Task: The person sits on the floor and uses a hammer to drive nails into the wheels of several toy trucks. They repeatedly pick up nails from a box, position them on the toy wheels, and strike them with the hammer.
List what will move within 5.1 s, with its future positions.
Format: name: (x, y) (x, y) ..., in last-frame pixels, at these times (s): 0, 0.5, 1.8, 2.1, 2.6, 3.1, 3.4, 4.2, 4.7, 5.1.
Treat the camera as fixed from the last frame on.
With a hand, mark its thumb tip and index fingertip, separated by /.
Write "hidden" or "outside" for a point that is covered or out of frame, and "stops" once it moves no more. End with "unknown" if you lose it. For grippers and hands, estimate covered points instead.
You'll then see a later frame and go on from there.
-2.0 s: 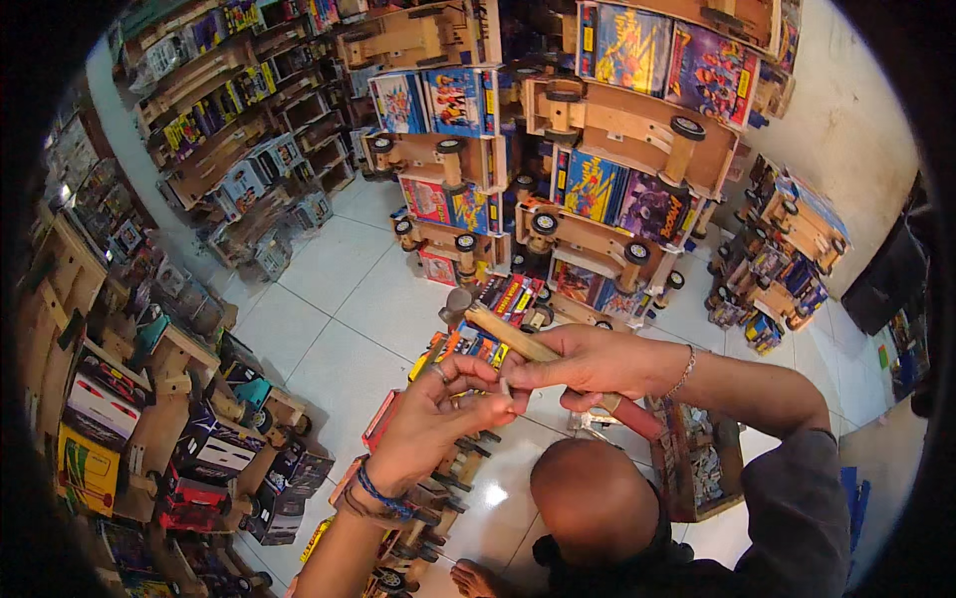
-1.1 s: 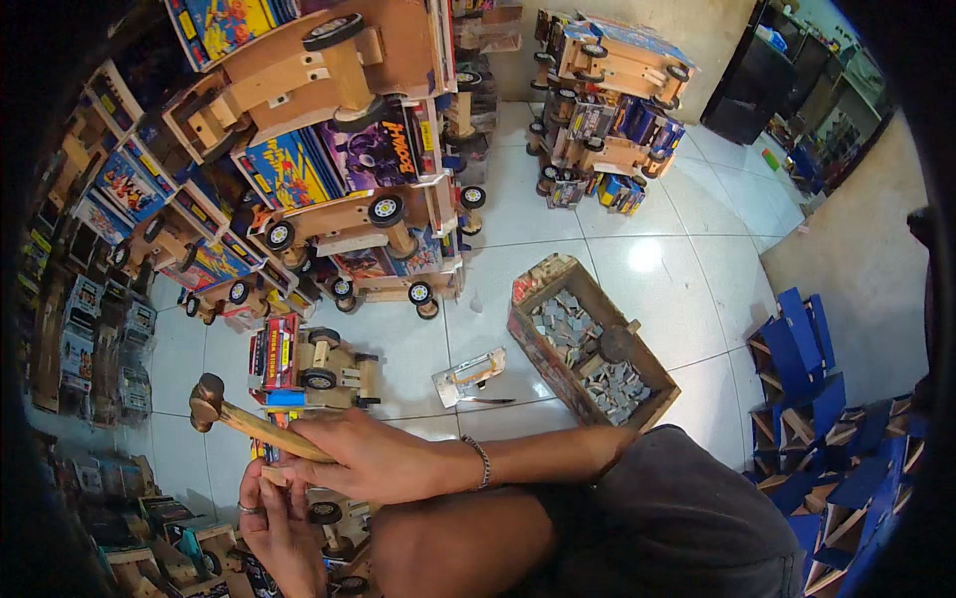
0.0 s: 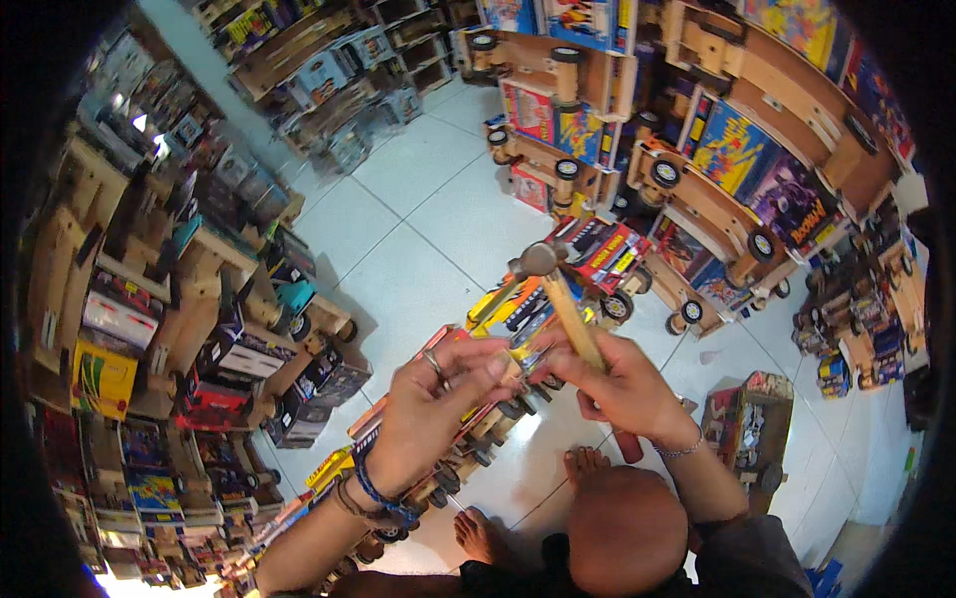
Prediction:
wooden-handled hammer: (584, 347) (672, 353) (613, 374) (551, 388) (531, 387) (538, 388) (529, 394) (544, 390) (532, 399) (577, 398)
small flat toy mirror piece: (511, 369) (417, 382) (431, 392) (430, 393) (435, 393) (436, 392) (437, 393) (436, 393) (437, 393) hidden
left hand: (496, 365)/(504, 345) (415, 389)/(420, 369) (426, 398)/(431, 387) (426, 397)/(431, 388) (428, 396)/(432, 387) (429, 395)/(434, 386) (431, 395)/(434, 385) (431, 395)/(435, 384) (430, 397)/(435, 386) (426, 402)/(429, 387)
right hand: (560, 357)/(544, 341) (656, 377)/(653, 346) (618, 402)/(611, 362) (577, 414)/(551, 362) (568, 416)/(531, 372) (582, 418)/(541, 378) (574, 420)/(526, 382) (591, 417)/(535, 383) (573, 420)/(529, 382) (590, 429)/(581, 356)

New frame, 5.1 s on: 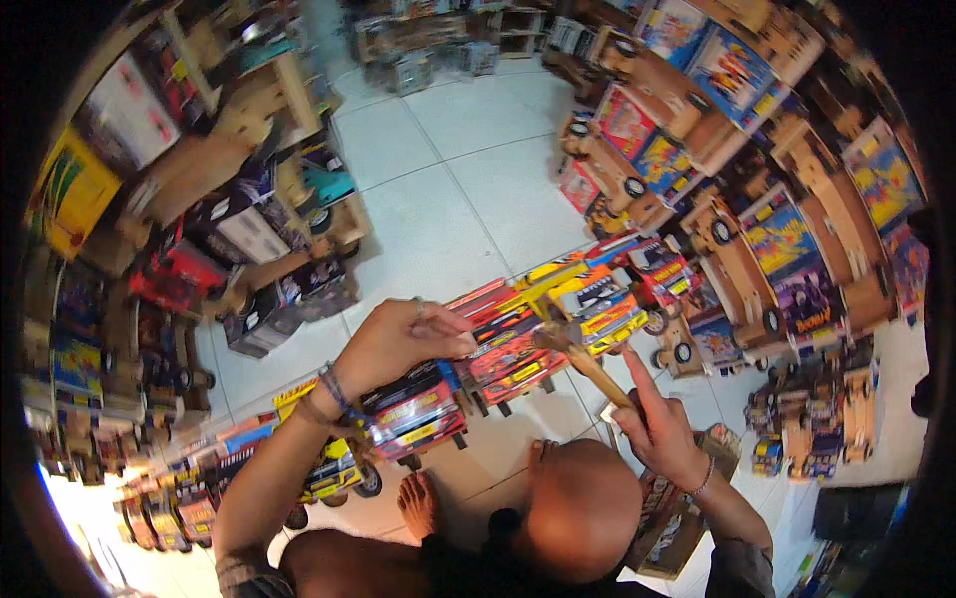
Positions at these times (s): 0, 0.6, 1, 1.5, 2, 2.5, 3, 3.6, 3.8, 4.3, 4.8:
wooden-handled hammer: (609, 389) (684, 509) (708, 484) (691, 486) (701, 481) (694, 493) (686, 485) (686, 484) (677, 487) (674, 491) (682, 482)
left hand: (463, 348)/(464, 333) (429, 294)/(423, 288) (462, 279)/(457, 273) (488, 320)/(485, 312) (550, 346)/(553, 323) (519, 344)/(517, 325) (494, 352)/(483, 333) (522, 368)/(517, 347) (507, 368)/(506, 346) (531, 369)/(527, 354) (545, 383)/(541, 363)
right hand: (611, 421)/(627, 351) (675, 500)/(687, 487) (690, 489)/(693, 488) (671, 477)/(683, 458) (682, 479)/(676, 453) (678, 493)/(677, 490) (673, 489)/(675, 493) (675, 482)/(672, 476) (665, 486)/(662, 483) (652, 487)/(657, 486) (664, 485)/(667, 489)

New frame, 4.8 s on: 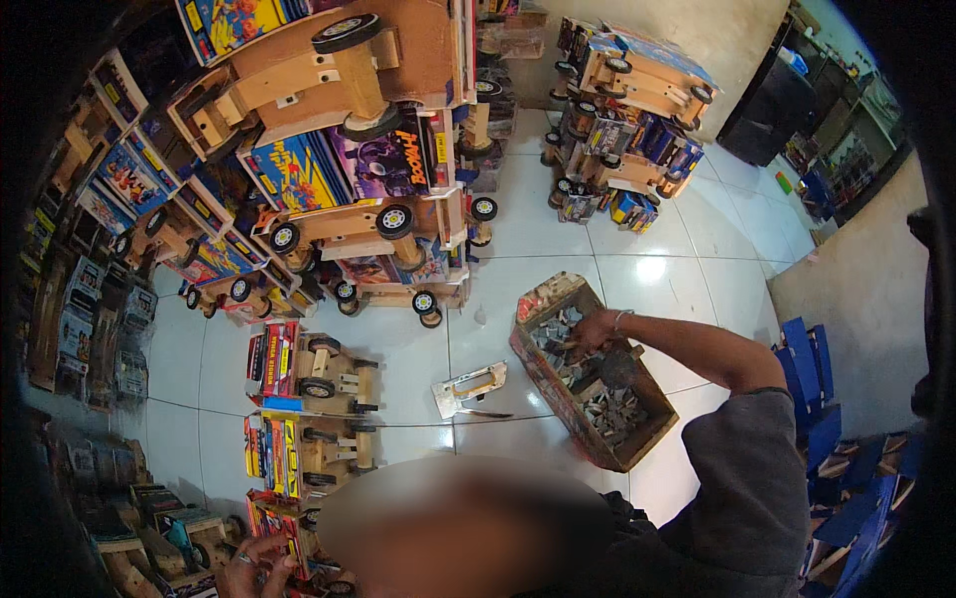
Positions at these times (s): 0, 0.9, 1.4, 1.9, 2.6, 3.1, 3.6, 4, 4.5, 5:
wooden-handled hammer: (586, 342) (631, 355) (643, 347) (635, 352) (638, 344) (641, 352) (639, 364) (596, 353) (426, 422) (354, 425)
small flat toy mirror piece: hidden (580, 349) hidden hidden (599, 343) (602, 335) (602, 344) (550, 336) (382, 440) (320, 440)
thin metal nail: hidden hidden hidden hidden (580, 330) (587, 323) (589, 343) (530, 332) (372, 436) (318, 442)
left hand: (288, 563)/(284, 545) (553, 351)/(555, 324) (563, 360)/(566, 354) (561, 361)/(557, 358) (573, 326)/(576, 331) (579, 338)/(574, 316) (586, 347)/(586, 333) (517, 358)/(518, 331) (362, 439)/(356, 431) (314, 449)/(314, 446)
right hand: (572, 367)/(583, 361) (582, 341)/(586, 350) (614, 342)/(618, 328) (611, 337)/(615, 331) (603, 344)/(595, 334) (606, 339)/(602, 336) (604, 346)/(602, 346) (556, 341)/(548, 348) (383, 437)/(391, 441) (314, 441)/(325, 431)

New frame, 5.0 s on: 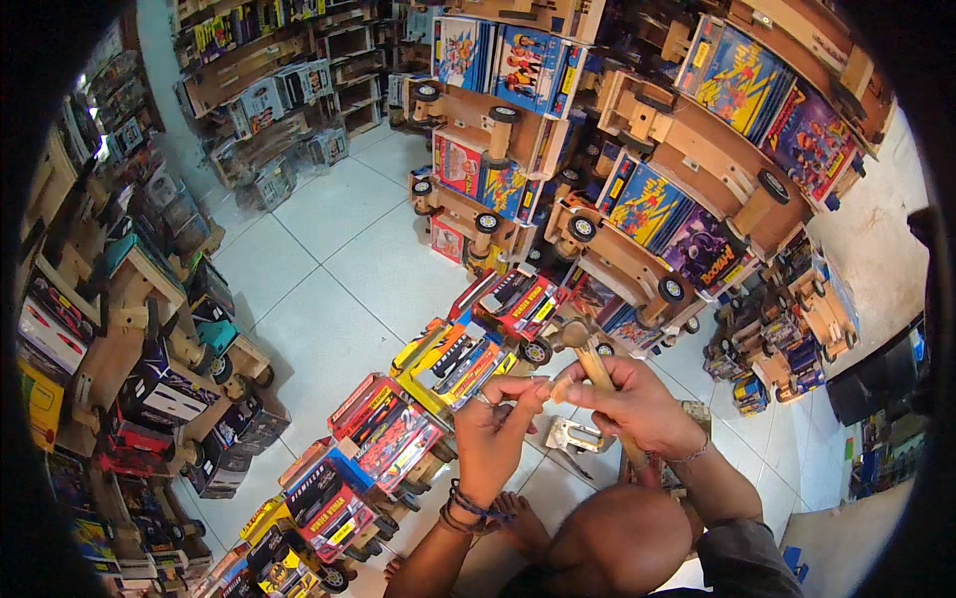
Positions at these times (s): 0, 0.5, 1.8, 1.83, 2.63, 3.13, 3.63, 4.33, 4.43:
wooden-handled hammer: (609, 396) (591, 382) (525, 400) (533, 397) (578, 407) (573, 410) (555, 418) (517, 395) (525, 395)
small flat toy mirror piece: (560, 389) (544, 382) (435, 424) (435, 425) (406, 397) (409, 396) (411, 394) (476, 428) (477, 429)
thin metal nail: (547, 389) (533, 385) (452, 434) (452, 435) hidden hidden (423, 407) hidden hidden
left hand: (539, 391)/(535, 389) (517, 388)/(514, 381) (429, 412)/(432, 407) (428, 410)/(432, 404) (405, 395)/(413, 389) (407, 392)/(415, 387) (401, 394)/(416, 367) (454, 440)/(459, 426) (458, 443)/(465, 427)
right hand: (569, 386)/(560, 385) (551, 368)/(541, 375) (475, 396)/(475, 366) (492, 382)/(489, 357) (593, 431)/(566, 425) (586, 434)/(564, 431) (543, 444)/(555, 436) (485, 426)/(475, 441) (487, 429)/(479, 444)

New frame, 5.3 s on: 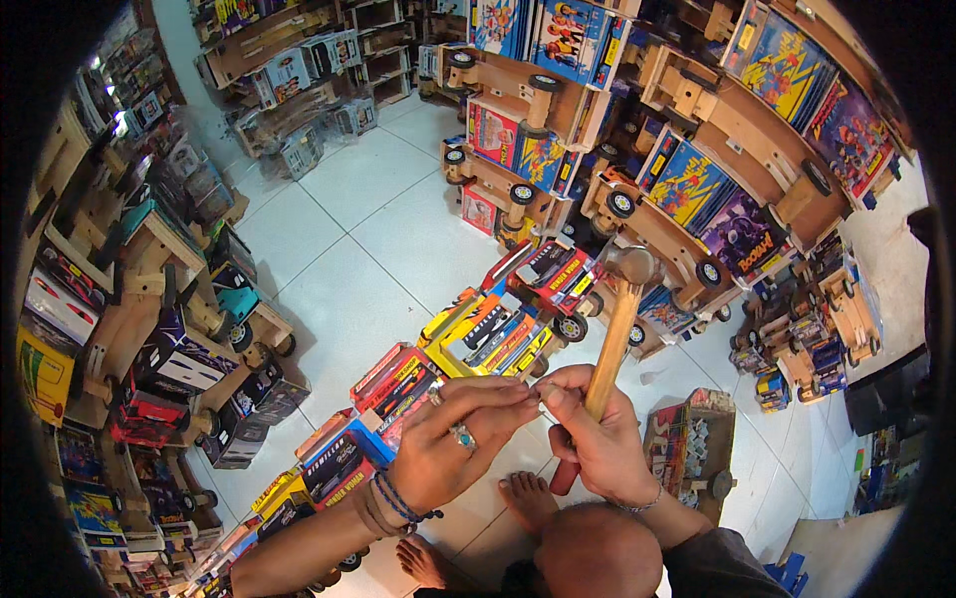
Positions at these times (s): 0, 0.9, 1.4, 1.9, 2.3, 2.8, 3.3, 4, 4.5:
wooden-handled hammer: (606, 371) (596, 375) (567, 376) (583, 394) (601, 405) (602, 407) (600, 401) (565, 394) (535, 396)
small flat toy mirror piece: (538, 395) (515, 385) (502, 398) (417, 364) (437, 369) stops
left hand: (514, 422)/(530, 407) (493, 390)/(494, 369) (483, 393)/(484, 371) (418, 373)/(425, 359) (431, 360)/(434, 353) (435, 360)/(440, 355) stops
right hand: (551, 391)/(541, 385) (533, 386)/(532, 367) (516, 393)/(510, 381) (558, 412)/(547, 394) (586, 424)/(579, 405) (591, 428)/(581, 402) (589, 424)/(580, 391) (572, 416)/(558, 371) (548, 420)/(526, 373)

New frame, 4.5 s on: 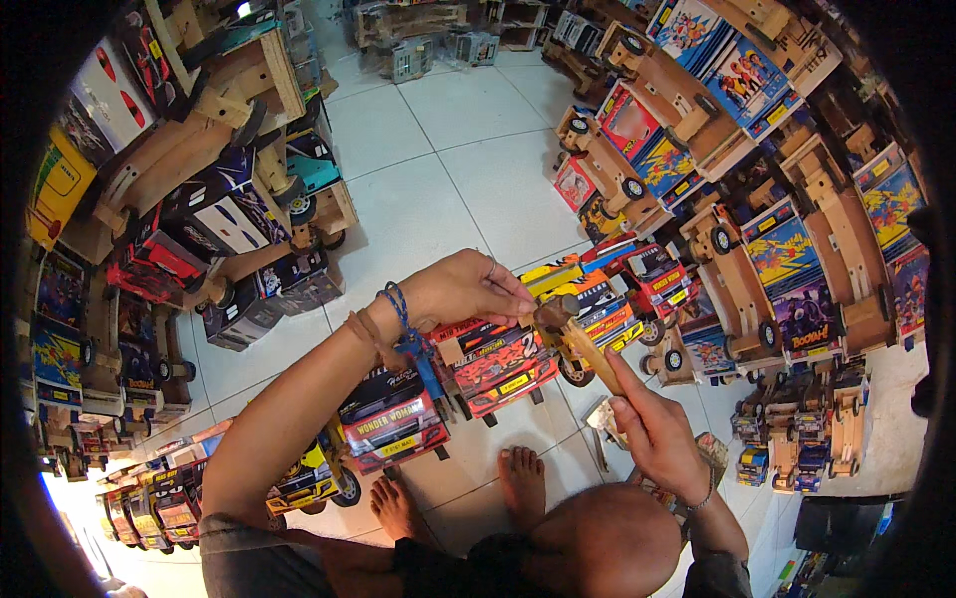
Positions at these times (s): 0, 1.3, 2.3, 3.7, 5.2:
wooden-handled hammer: (612, 381) (594, 387) (605, 379) (650, 589) (690, 583)
left hand: (526, 309)/(528, 304) (525, 312)/(530, 306) (525, 310)/(530, 305) (711, 457)/(708, 426) (686, 520)/(692, 503)
right hand: (616, 408)/(611, 356) (603, 415)/(598, 364) (607, 405)/(611, 355) (634, 571)/(640, 580) (667, 540)/(651, 536)

